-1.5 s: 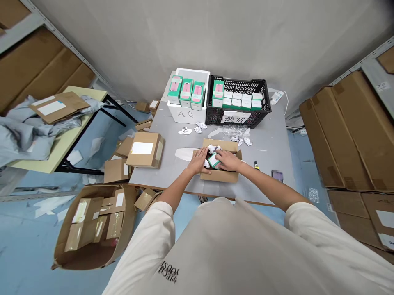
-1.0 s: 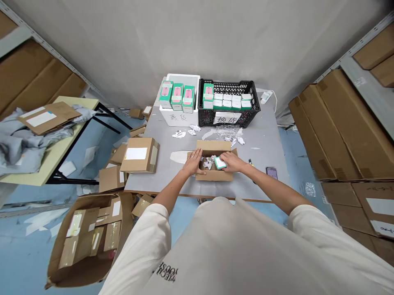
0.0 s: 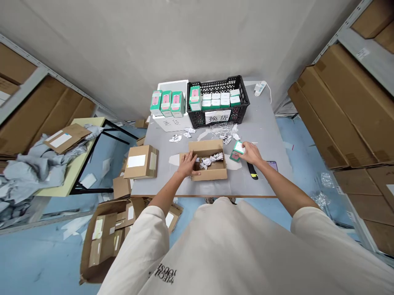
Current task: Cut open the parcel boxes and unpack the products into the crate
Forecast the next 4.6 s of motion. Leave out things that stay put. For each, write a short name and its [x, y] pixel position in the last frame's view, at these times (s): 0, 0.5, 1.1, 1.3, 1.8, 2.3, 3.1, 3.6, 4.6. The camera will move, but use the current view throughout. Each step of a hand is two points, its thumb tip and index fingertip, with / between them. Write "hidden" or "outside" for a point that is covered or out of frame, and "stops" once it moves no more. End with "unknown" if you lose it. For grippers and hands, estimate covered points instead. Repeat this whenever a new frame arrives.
brown cardboard parcel box with paper filling: [207, 160] [207, 160] [207, 162] [206, 160] [193, 149] [178, 147] stops
green and white product box: [238, 151] [238, 153] [238, 153] [238, 153] [238, 153] [238, 153] [238, 153] [242, 152] [225, 164]
left hand: [200, 174]/[197, 156] [199, 174]/[196, 159] [201, 178]/[202, 170] [197, 174]/[201, 172] [182, 166]/[188, 161] [168, 161]/[173, 155] [206, 153]/[210, 147] [244, 156]/[243, 146] [215, 173]/[216, 163]
right hand: [237, 153]/[242, 148] [226, 163]/[225, 160] [221, 173]/[218, 164] [219, 172]/[217, 164] [206, 162]/[205, 147] [190, 156]/[189, 143] [223, 150]/[220, 142] [249, 155]/[246, 146] [237, 166]/[235, 160]

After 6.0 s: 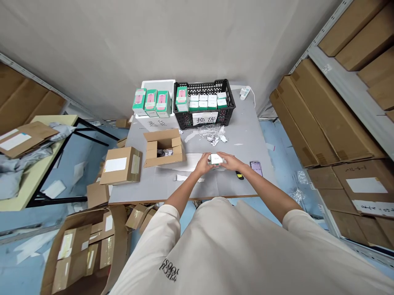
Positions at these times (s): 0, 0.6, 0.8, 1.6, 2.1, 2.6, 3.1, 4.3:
right hand: [221, 164]/[215, 154] [219, 163]/[214, 157] [219, 163]/[214, 157] [219, 161]/[214, 157] [220, 149]/[218, 147] [217, 160]/[215, 152] [224, 158]/[217, 155] [217, 159]/[217, 159]

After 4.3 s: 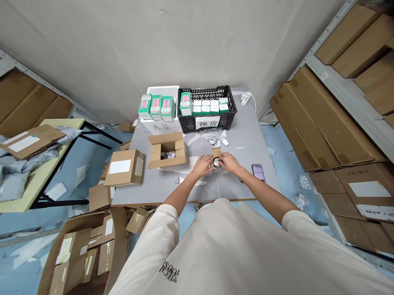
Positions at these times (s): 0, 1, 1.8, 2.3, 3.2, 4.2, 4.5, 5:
pale green bottle with clear cap: [217, 162] [217, 161] [219, 147] [217, 144] [217, 146] [216, 144] [216, 142] [214, 145]
left hand: [215, 169]/[216, 159] [214, 169]/[213, 153] [220, 158]/[215, 147] [216, 151]/[213, 142] [217, 152]/[212, 142] [214, 151]/[212, 141] [218, 153]/[212, 141] [211, 144]/[213, 144]
right hand: [220, 161]/[220, 162] [219, 164]/[220, 158] [223, 140]/[228, 132] [221, 145]/[217, 142] [220, 147]/[220, 145] [219, 147]/[220, 142] [219, 146]/[220, 144] [219, 145]/[217, 139]

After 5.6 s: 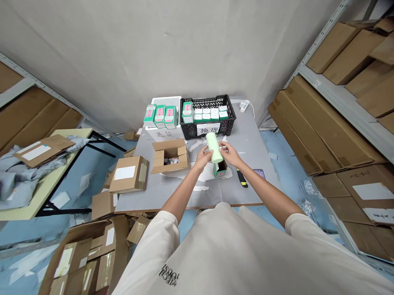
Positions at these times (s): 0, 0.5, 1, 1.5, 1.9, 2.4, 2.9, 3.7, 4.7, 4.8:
pale green bottle with clear cap: [214, 147] [211, 151] [214, 156] [222, 153] [226, 151] [226, 153] [222, 155] [223, 158] [221, 162] [221, 163]
left hand: [215, 150]/[211, 147] [216, 158]/[211, 149] [217, 164]/[215, 155] [220, 161]/[219, 151] [218, 166]/[220, 161] [218, 169]/[217, 164] [216, 171]/[215, 166] [214, 172]/[215, 159] stops
right hand: [219, 150]/[218, 143] [216, 157]/[214, 145] [215, 159]/[214, 142] [223, 153]/[224, 139] [227, 151]/[229, 138] [226, 152]/[228, 138] [224, 153]/[227, 140] [224, 157]/[225, 144] [221, 168]/[220, 157] [221, 169]/[220, 159]

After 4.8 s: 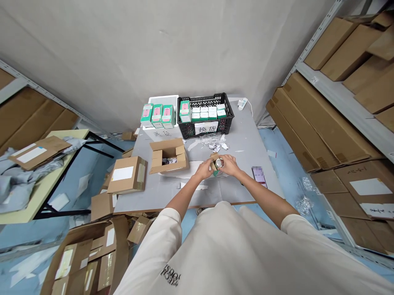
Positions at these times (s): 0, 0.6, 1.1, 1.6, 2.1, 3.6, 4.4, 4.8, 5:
right hand: [219, 168]/[218, 158] [225, 159]/[223, 155] [223, 163]/[224, 158] [224, 164]/[223, 157] [224, 169]/[221, 164] [223, 171]/[218, 169] stops

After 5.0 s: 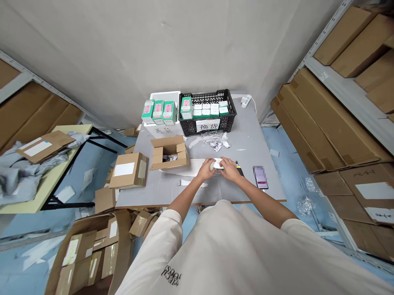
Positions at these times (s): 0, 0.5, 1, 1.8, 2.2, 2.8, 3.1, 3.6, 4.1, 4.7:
green and white product box: [218, 166] [220, 162] [214, 145] [201, 112] [197, 108] stops
left hand: [214, 170]/[217, 161] [219, 168]/[214, 156] [215, 155]/[211, 148] [199, 126]/[196, 120] [200, 122]/[194, 116] [200, 127]/[198, 121] [196, 133]/[195, 127] [180, 157]/[179, 151] [157, 168]/[158, 158] [147, 163]/[146, 154]
right hand: [221, 171]/[220, 168] [225, 158]/[227, 152] [219, 136]/[222, 126] [202, 118]/[204, 118] [198, 112]/[199, 115] [197, 116]/[199, 116] [202, 129]/[202, 128] [199, 153]/[198, 152] [188, 167]/[182, 161] [180, 156]/[183, 153]

